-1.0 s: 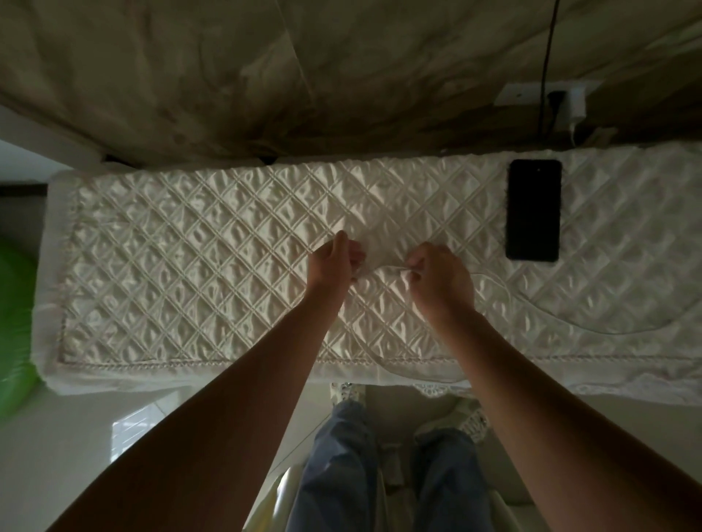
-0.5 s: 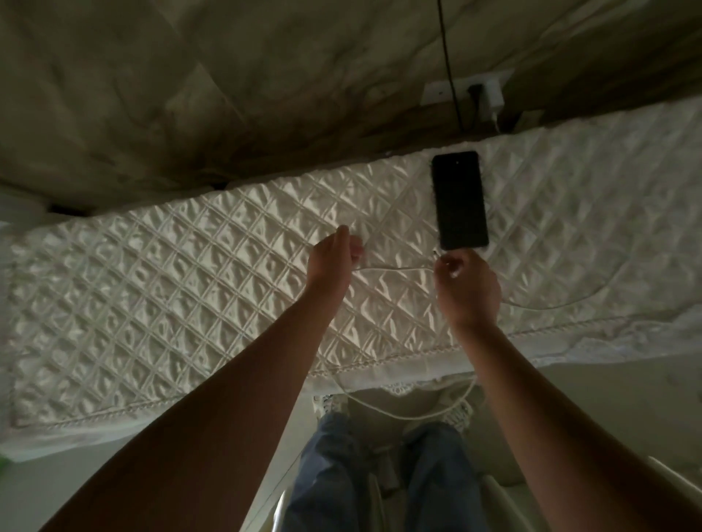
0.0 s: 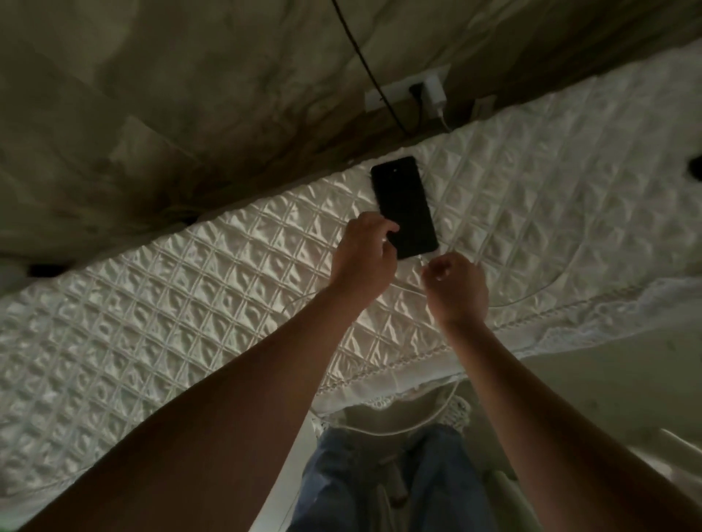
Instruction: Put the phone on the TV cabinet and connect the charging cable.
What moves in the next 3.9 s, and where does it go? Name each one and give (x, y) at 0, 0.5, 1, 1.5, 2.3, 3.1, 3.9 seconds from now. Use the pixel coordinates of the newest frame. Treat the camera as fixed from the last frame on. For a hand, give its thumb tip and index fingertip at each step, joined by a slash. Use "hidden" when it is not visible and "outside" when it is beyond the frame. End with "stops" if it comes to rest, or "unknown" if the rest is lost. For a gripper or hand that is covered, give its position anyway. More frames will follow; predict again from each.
left hand: (385, 245)/(394, 228) (388, 257)/(411, 223) (388, 256)/(412, 223) (389, 255)/(411, 224) (390, 254)/(411, 225) (392, 257)/(413, 227) (397, 259)/(413, 234)

